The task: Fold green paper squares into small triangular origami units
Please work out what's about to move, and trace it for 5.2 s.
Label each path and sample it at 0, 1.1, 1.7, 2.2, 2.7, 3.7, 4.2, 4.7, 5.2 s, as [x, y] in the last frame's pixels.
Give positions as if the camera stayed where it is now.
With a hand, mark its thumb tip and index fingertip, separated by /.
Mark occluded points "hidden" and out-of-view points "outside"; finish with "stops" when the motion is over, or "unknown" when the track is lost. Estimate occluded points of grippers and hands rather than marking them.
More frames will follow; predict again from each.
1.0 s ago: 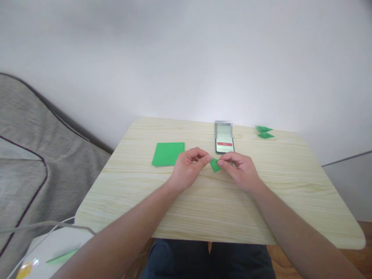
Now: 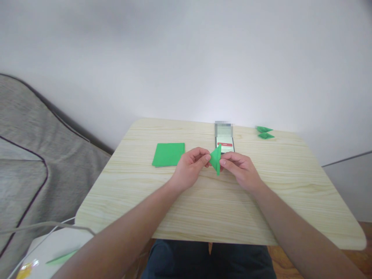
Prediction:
right hand: [221, 162]/[218, 165] [221, 167]/[218, 171] [222, 165]/[220, 168] [220, 167]/[218, 170] [219, 166]/[218, 169] [217, 164]/[215, 167] [216, 162]/[215, 165] [273, 142]/[270, 132] [264, 138]/[263, 136]

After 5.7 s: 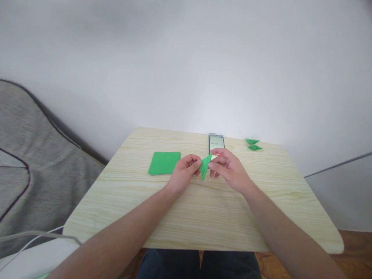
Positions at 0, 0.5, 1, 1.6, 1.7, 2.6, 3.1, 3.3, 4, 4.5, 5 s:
green paper being folded: [205, 165] [205, 166] [207, 168] [206, 169] [207, 169] [213, 172] [214, 175] [214, 175] [208, 171] [205, 174] [209, 167]
left hand: [204, 162]/[201, 163] [205, 162]/[202, 161] [206, 163]/[204, 162] [206, 163]/[204, 163] [206, 164]/[204, 163] [207, 166]/[207, 162] [211, 170]/[210, 167] [210, 169]/[210, 167] [205, 163]/[201, 167] [207, 165]/[203, 167] [208, 166]/[205, 172]
right hand: [211, 164]/[213, 153] [210, 169]/[211, 151] [211, 170]/[209, 156] [211, 172]/[208, 161] [211, 171]/[208, 162] [211, 168]/[209, 164] [210, 170]/[207, 170] [210, 170]/[206, 170] [214, 167]/[207, 168] [207, 171]/[205, 174] [211, 164]/[209, 170]

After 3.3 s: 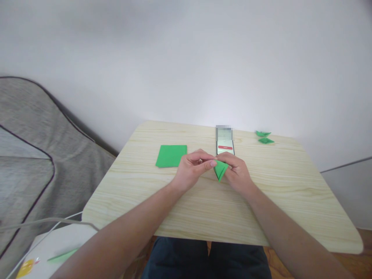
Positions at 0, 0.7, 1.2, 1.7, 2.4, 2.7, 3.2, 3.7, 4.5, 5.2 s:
green paper being folded: [221, 169] [214, 165] [212, 167] [215, 160] [214, 159] stops
left hand: [217, 163]/[217, 161] [211, 157]/[208, 161] [213, 158]/[210, 161] [215, 160]/[212, 166] [212, 158]/[209, 163] [213, 159]/[206, 165] [214, 162]/[205, 167] [214, 160]/[208, 160] [214, 164]/[207, 155] [214, 165]/[210, 156]
right hand: [216, 164]/[212, 164] [221, 161]/[214, 161] [214, 164]/[212, 167] [217, 158]/[216, 164] [216, 161]/[217, 166] [216, 160]/[219, 168] [216, 161]/[217, 168] stops

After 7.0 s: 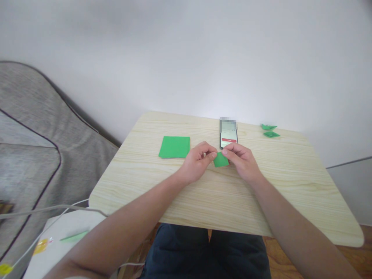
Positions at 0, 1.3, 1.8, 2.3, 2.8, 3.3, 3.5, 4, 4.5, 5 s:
left hand: [217, 153]/[218, 158] [216, 149]/[215, 150] [215, 148]/[214, 149] [216, 149]/[215, 151] [219, 148]/[217, 157] [219, 148]/[213, 161] [219, 148]/[213, 160] [222, 154]/[217, 158] [223, 158]/[216, 163] [220, 153]/[216, 159]
right hand: [223, 151]/[223, 156] [225, 151]/[228, 155] [223, 154]/[226, 157] [222, 154]/[224, 158] [223, 153]/[229, 160] [222, 152]/[223, 164] [222, 153]/[224, 164] [222, 153]/[223, 163] [221, 154]/[222, 163] [223, 151]/[227, 160]

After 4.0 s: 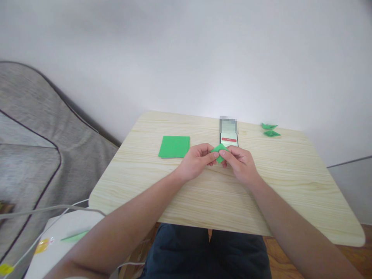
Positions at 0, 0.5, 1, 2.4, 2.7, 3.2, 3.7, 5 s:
left hand: [222, 154]/[217, 158] [223, 158]/[216, 163] [220, 153]/[216, 159] [218, 150]/[214, 159] [215, 147]/[210, 160] [220, 152]/[212, 162] stops
right hand: [221, 152]/[222, 162] [221, 153]/[222, 163] [222, 150]/[227, 159] [219, 155]/[220, 161] [218, 157]/[220, 163] [221, 152]/[223, 158] [222, 150]/[223, 156] [217, 162]/[218, 167]

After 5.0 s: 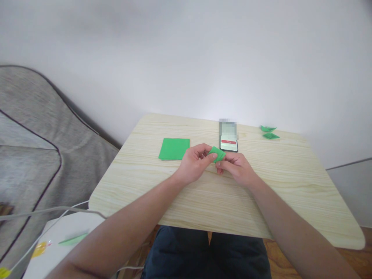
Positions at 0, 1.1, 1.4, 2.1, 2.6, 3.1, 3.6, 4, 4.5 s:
left hand: [219, 155]/[217, 156] [214, 155]/[214, 156] [214, 153]/[212, 152] [220, 157]/[216, 149] [217, 158]/[214, 151] [217, 155]/[214, 150] [217, 158]/[214, 149] [218, 154]/[214, 151] [217, 153]/[210, 153]
right hand: [217, 164]/[218, 169] [215, 160]/[219, 166] [216, 158]/[221, 166] [226, 157]/[226, 156] [224, 159]/[223, 156] [228, 155]/[224, 149] [223, 156]/[224, 153] [223, 156]/[223, 152] [224, 154]/[226, 154]

